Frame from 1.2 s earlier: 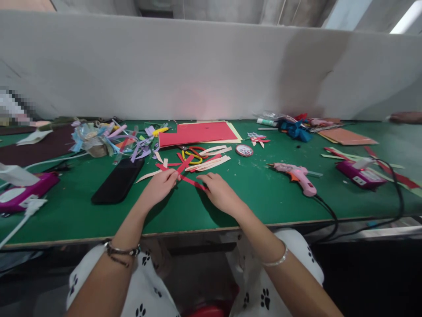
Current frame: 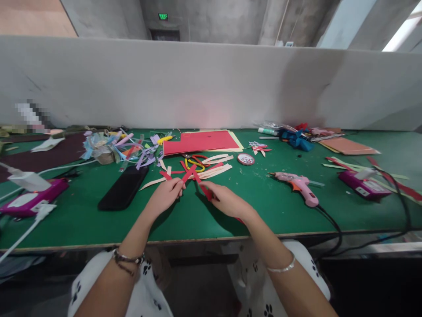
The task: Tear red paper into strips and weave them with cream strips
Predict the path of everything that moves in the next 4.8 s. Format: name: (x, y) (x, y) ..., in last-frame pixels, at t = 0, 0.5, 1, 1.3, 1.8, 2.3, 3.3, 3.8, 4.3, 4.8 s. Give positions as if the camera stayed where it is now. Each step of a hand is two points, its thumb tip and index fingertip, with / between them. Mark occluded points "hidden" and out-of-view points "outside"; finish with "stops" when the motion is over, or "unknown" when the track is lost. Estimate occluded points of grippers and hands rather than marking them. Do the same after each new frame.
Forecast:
folded red paper strip: (204, 189) (208, 189) (215, 192) (211, 192) (201, 190) (194, 204) (203, 210) (211, 196) (207, 199) (201, 192)
folded red paper strip: (187, 176) (179, 189) stops
left hand: (184, 182)/(183, 193) (208, 184)/(217, 186) (215, 196)/(224, 200) (201, 183)/(216, 200) (189, 176)/(207, 199) (207, 193)/(205, 198) (209, 196)/(217, 213) (209, 197)/(204, 209) (205, 201)/(203, 207) (202, 188)/(197, 192)
right hand: (214, 198)/(198, 183) (219, 174)/(223, 159) (225, 172)/(231, 153) (216, 185)/(206, 187) (207, 192)/(196, 195) (212, 188)/(203, 190) (221, 184)/(222, 186) (226, 184)/(221, 185) (211, 199)/(208, 192) (209, 197)/(211, 203)

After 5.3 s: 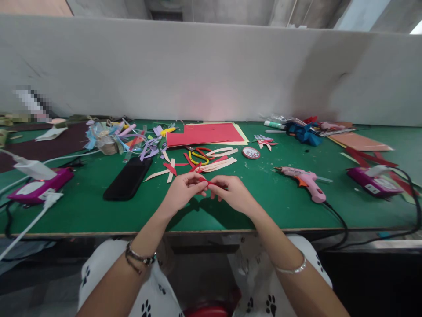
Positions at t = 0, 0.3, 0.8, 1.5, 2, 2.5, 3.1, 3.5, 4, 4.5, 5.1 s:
folded red paper strip: (205, 182) (206, 182) (207, 181) (206, 179) (206, 176) (208, 171) (210, 168) (221, 189) (231, 191) (225, 214) (236, 205)
left hand: (212, 183)/(206, 184) (208, 180)/(205, 185) (204, 178)/(203, 182) (200, 176)/(199, 180) (190, 170)/(188, 174) (188, 168)/(185, 173) (186, 166)/(186, 170) (225, 191)/(230, 192) (236, 194)/(234, 207) (241, 184)/(240, 199) (242, 214)/(238, 233)
right hand: (208, 188)/(207, 193) (210, 186)/(209, 194) (212, 188)/(210, 194) (214, 187)/(212, 196) (224, 183)/(223, 191) (233, 173)/(236, 184) (237, 169)/(239, 181) (229, 188)/(231, 198) (235, 180)/(240, 191) (233, 179)/(242, 190) (228, 182)/(235, 191)

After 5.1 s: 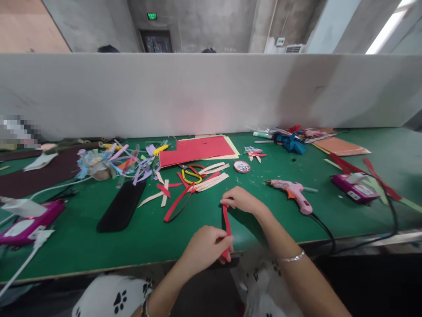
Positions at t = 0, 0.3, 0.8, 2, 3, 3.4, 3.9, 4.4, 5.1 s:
folded red paper strip: (228, 227) (226, 233) (224, 226) (220, 216) (234, 204) (224, 204) (227, 208) (226, 210) (228, 213)
folded red paper strip: (179, 203) (179, 203) (184, 190) (164, 193) stops
folded cream paper strip: (214, 168) (214, 168) (214, 168) (214, 168) (218, 157) (253, 154) (255, 191) (252, 197) (248, 203)
left hand: (234, 236)/(231, 256) (210, 214)/(210, 214) (178, 199)/(181, 185) (212, 215)/(212, 217) (224, 211)/(222, 216) (219, 207)/(216, 210) (222, 216)/(219, 218) (225, 216)/(222, 222) (227, 209)/(227, 217)
right hand: (220, 201)/(227, 210) (217, 203)/(222, 207) (223, 187)/(220, 186) (228, 219)/(224, 219) (220, 155)/(221, 159) (256, 147)/(255, 155) (252, 176)/(249, 179) (240, 181)/(246, 187) (232, 191)/(240, 199)

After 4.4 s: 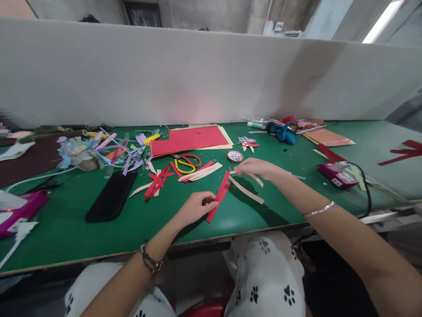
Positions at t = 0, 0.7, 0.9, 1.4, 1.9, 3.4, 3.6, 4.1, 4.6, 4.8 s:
folded red paper strip: (219, 197) (221, 200) (220, 205) (220, 204) (224, 190) (221, 186) stops
folded cream paper strip: (245, 185) (241, 191) (239, 192) (236, 193) (234, 184) stops
left hand: (218, 203)/(215, 209) (220, 197)/(221, 204) (220, 201)/(218, 204) (218, 220)/(217, 218) (225, 210)/(220, 197) (224, 206)/(223, 179) (216, 187)/(215, 168) (203, 173)/(199, 172) (198, 174)/(196, 174) (197, 176)/(197, 170)
right hand: (234, 170)/(239, 176) (225, 179)/(233, 187) (226, 187)/(237, 194) (223, 189)/(233, 196) (225, 182)/(229, 190) (224, 184)/(226, 187) (223, 185)/(225, 187) (221, 183)/(226, 187) (223, 180)/(225, 185) (222, 182)/(222, 185)

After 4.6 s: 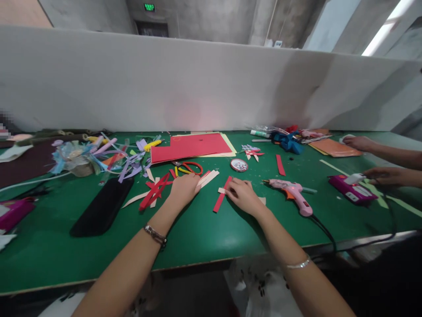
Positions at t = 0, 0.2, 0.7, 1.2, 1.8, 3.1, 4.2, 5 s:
folded red paper strip: (223, 195) (223, 195) (222, 198) (223, 198) (222, 199) (220, 215) (218, 209) (218, 209)
folded cream paper strip: (241, 195) (239, 196) (241, 196) (240, 197) (238, 200) (236, 207) stops
left hand: (199, 184)/(197, 184) (198, 186)/(198, 179) (222, 222)/(227, 189) (221, 224)/(229, 194) (225, 224)/(227, 196) (212, 202)/(214, 204) (194, 189)/(196, 180) (165, 188)/(159, 170)
right hand: (226, 191)/(228, 196) (226, 193)/(225, 197) (228, 193)/(227, 199) (229, 197)/(229, 203) (230, 200)/(231, 204) (230, 206)/(231, 213) stops

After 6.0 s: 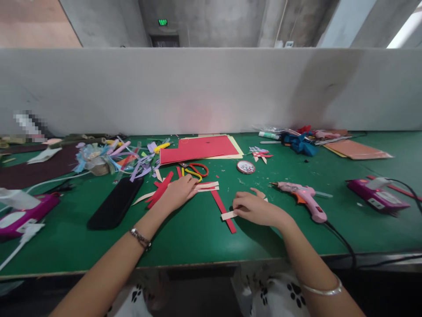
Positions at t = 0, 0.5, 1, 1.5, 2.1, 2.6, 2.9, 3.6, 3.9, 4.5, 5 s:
folded red paper strip: (224, 210) (226, 205) (222, 198) (222, 189) (226, 188) (220, 194) (221, 194) (220, 193) (224, 190) (221, 191) (222, 195)
folded cream paper strip: (243, 210) (247, 203) (240, 195) (237, 189) (241, 188) (238, 192) (237, 191) (237, 192) (237, 196) (243, 196) (240, 200)
bunch of cream and red paper strips: (198, 188) (196, 187) (194, 189) (185, 189) (188, 189) (179, 192) (168, 199) (158, 208) stops
left hand: (196, 189)/(197, 184) (190, 190)/(191, 179) (194, 191)/(191, 189) (189, 194)/(188, 186) (213, 185)/(216, 176) (201, 190)/(203, 184) (184, 192)/(185, 186) (224, 217)/(222, 198) (219, 207)/(220, 188) (219, 209)/(224, 193) (222, 215)/(224, 198)
right hand: (236, 210)/(237, 218) (241, 204)/(242, 213) (235, 193)/(237, 199) (237, 186)/(238, 193) (239, 186)/(242, 193) (237, 189)/(239, 197) (237, 189)/(241, 196) (235, 190)/(236, 196) (234, 194)/(234, 201) (237, 196)/(239, 203) (232, 201)/(236, 205)

